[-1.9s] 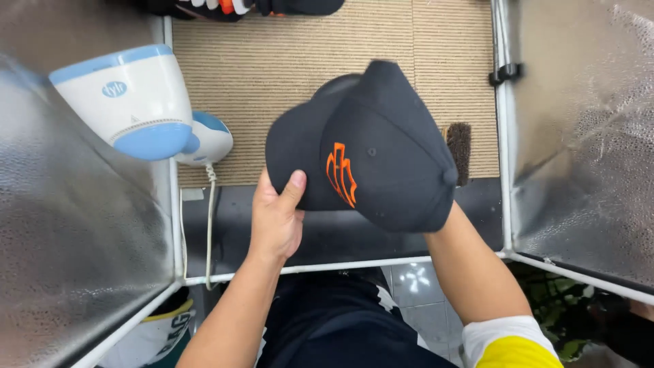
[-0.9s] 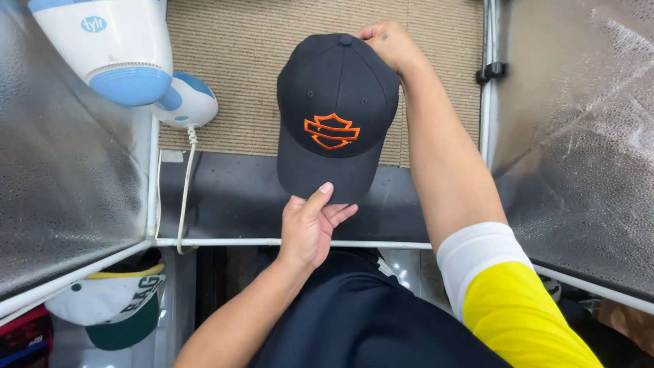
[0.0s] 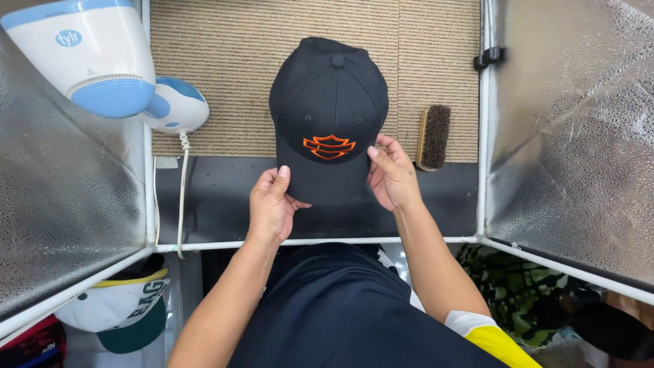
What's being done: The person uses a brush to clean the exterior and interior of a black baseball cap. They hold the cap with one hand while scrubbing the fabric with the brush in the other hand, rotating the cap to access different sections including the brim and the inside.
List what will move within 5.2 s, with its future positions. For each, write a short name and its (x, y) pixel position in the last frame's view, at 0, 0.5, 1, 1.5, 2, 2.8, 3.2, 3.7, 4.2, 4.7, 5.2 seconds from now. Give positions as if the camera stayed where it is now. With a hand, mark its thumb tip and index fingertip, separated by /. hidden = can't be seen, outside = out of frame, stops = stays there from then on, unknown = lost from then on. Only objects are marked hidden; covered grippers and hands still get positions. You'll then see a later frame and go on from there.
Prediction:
black baseball cap with orange logo: (329, 118) (325, 124) (334, 104) (335, 112) (334, 118) (329, 120) (329, 116) (332, 100) (325, 93) (330, 98) (328, 98)
wooden bristle brush: (433, 137) (433, 137) (433, 137) (433, 137) (433, 137) (433, 137) (432, 139) (446, 99) (356, 30) (381, 37) (378, 61)
left hand: (284, 169)/(288, 175) (289, 180)/(292, 184) (284, 92)/(280, 72) (313, 41)/(313, 43) (312, 56)/(320, 55) (294, 166)/(294, 159) (295, 153)/(294, 142) (348, 165)/(335, 134) (361, 145)/(356, 124) stops
right hand: (371, 149)/(373, 137) (366, 158)/(368, 153) (383, 87)/(387, 69) (368, 47)/(360, 50) (351, 53)/(346, 58) (388, 92)/(369, 86) (427, 116)/(452, 98) (448, 128)/(443, 96) (358, 78)/(358, 41) (379, 48)/(385, 29) (383, 57)/(380, 49)

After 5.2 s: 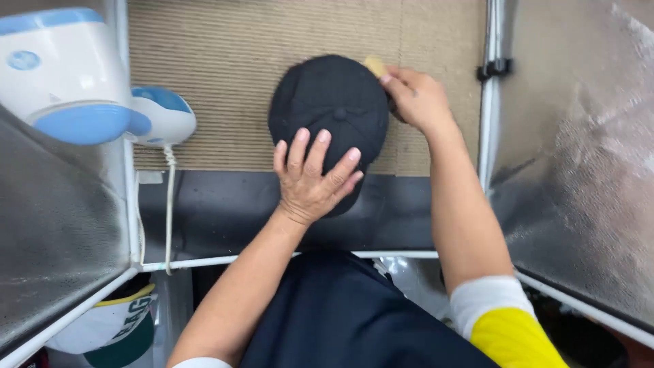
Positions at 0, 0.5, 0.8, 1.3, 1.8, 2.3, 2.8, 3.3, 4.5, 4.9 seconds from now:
wooden bristle brush: (382, 80) (359, 60) (328, 100) (355, 52) (362, 88) (402, 122) (402, 147) (359, 133) (396, 142) (393, 97)
left hand: (362, 175)/(358, 153) (362, 175)/(358, 153) (361, 176)/(355, 155) (361, 176)/(357, 154) (361, 175)/(354, 153) (346, 184)/(324, 153) (295, 187)/(287, 176) stops
right hand: (388, 75)/(385, 64) (364, 60)/(359, 56) (337, 112)/(332, 76) (358, 63)/(351, 47) (373, 113)/(380, 81) (413, 133)/(424, 106) (405, 149)/(418, 121) (374, 152)/(390, 117) (400, 138)/(407, 120) (396, 114)/(406, 83)

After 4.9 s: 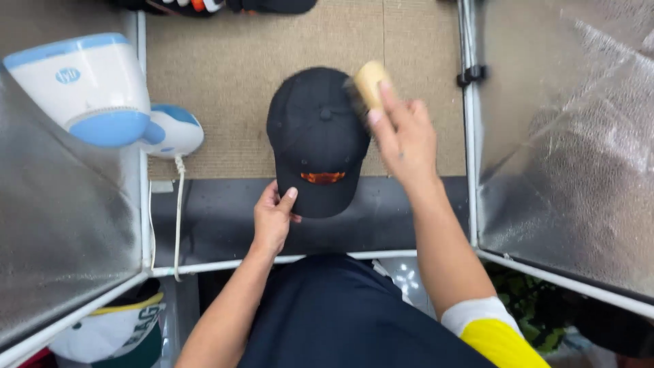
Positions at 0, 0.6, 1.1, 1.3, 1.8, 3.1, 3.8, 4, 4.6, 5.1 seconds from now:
black baseball cap with orange logo: (319, 140) (322, 144) (320, 143) (323, 143) (320, 126) (322, 130) (311, 130) (319, 130) stops
wooden bristle brush: (371, 97) (386, 129) (360, 82) (377, 96) (270, 80) (279, 123) (262, 156) (270, 122) (322, 76) (340, 60)
left hand: (291, 189)/(285, 180) (293, 191)/(288, 183) (293, 190)/(288, 178) (288, 190)/(269, 175) (297, 110)/(251, 64) (291, 158)/(284, 120) (264, 149)/(250, 139) (269, 133)/(247, 104) (322, 99)/(320, 78) (342, 64)/(335, 66)
right hand: (375, 113)/(382, 86) (388, 122)/(388, 112) (367, 88)/(361, 79) (377, 99)/(390, 83) (322, 146)/(323, 122) (344, 125)/(340, 119) (320, 135)/(335, 113) (321, 137)/(336, 117) (321, 140)/(340, 123) (325, 141)/(340, 125)

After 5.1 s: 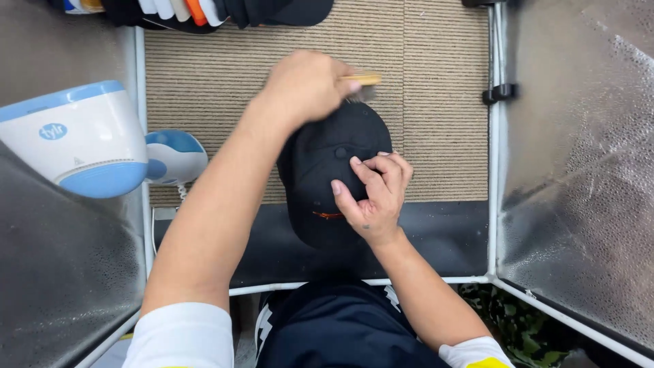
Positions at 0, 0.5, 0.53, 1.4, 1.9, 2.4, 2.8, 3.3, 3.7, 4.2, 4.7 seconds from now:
black baseball cap with orange logo: (332, 172) (331, 178) (331, 176) (333, 171) (331, 171) (337, 172) (333, 176) (335, 174) (328, 185) (332, 172) (329, 170)
wooden bristle brush: (353, 85) (366, 129) (358, 109) (362, 89) (367, 90) (341, 119) (330, 126) (311, 122) (370, 132) (273, 91) (250, 167)
left hand: (355, 91)/(347, 89) (354, 139)/(362, 112) (352, 127)/(357, 102) (346, 117)/(352, 92) (363, 106)/(368, 88) (333, 140)/(331, 115) (327, 152)/(320, 124) (308, 152)/(299, 125) (365, 146)/(361, 123) (282, 119)/(267, 104) (262, 182)/(247, 160)
right hand: (335, 182)/(353, 165) (337, 183)/(355, 166) (337, 183)/(355, 164) (342, 180)/(353, 163) (345, 180)/(354, 164) (346, 177)/(352, 160) (344, 177)/(350, 158) (345, 176)/(351, 158) (347, 176)/(355, 165) (355, 159)/(359, 159) (344, 109)/(344, 84)

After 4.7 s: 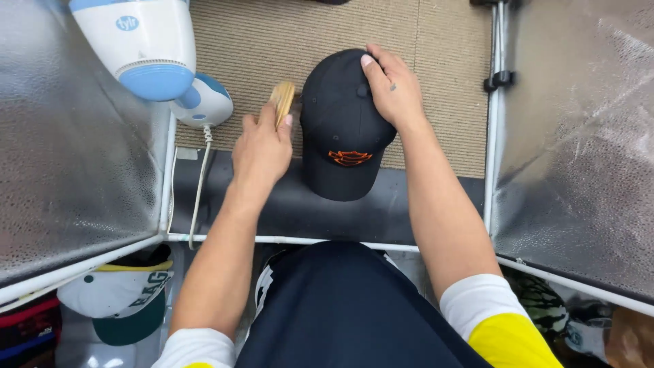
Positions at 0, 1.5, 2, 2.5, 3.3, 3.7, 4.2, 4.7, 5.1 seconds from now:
wooden bristle brush: (281, 107) (294, 104) (331, 117) (312, 34) (354, 30) (374, 39) (394, 79) (406, 102) (409, 138)
left hand: (291, 119)/(279, 104) (296, 126)/(277, 103) (308, 165)/(277, 146) (320, 174)/(314, 171) (318, 172)/(311, 180) (317, 178)/(315, 182) stops
right hand: (369, 63)/(369, 49) (374, 61)/(375, 47) (339, 142)/(340, 113) (320, 64)/(329, 41) (349, 32)/(365, 33) (367, 48)/(373, 37) (393, 71)/(391, 82) (416, 107)/(419, 88) (418, 140)/(426, 127)

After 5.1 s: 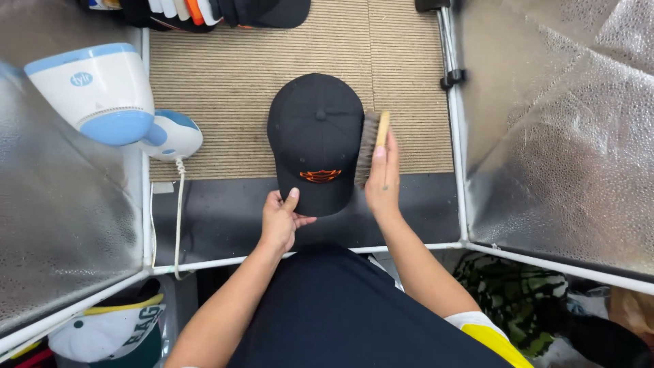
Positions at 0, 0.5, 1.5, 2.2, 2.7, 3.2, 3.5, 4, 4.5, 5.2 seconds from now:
wooden bristle brush: (373, 146) (370, 101) (375, 125) (395, 117) (298, 158) (306, 199) (308, 214) (319, 216) (337, 193) (319, 196)
left hand: (292, 193)/(290, 198) (344, 170)/(335, 150) (315, 83)/(321, 71) (308, 80)/(316, 70) (314, 84)/(321, 74) (311, 81)/(317, 73) (311, 81)/(317, 73) (311, 81)/(319, 75) (309, 80)/(316, 73) (310, 81)/(315, 71)
right hand: (381, 148)/(388, 134) (370, 118)/(377, 97) (383, 121)/(382, 112) (384, 134)/(396, 114) (303, 186)/(304, 162) (318, 208)/(312, 194) (321, 224)/(316, 211) (334, 221)/(327, 209) (347, 201)/(345, 190) (335, 198)/(336, 189)

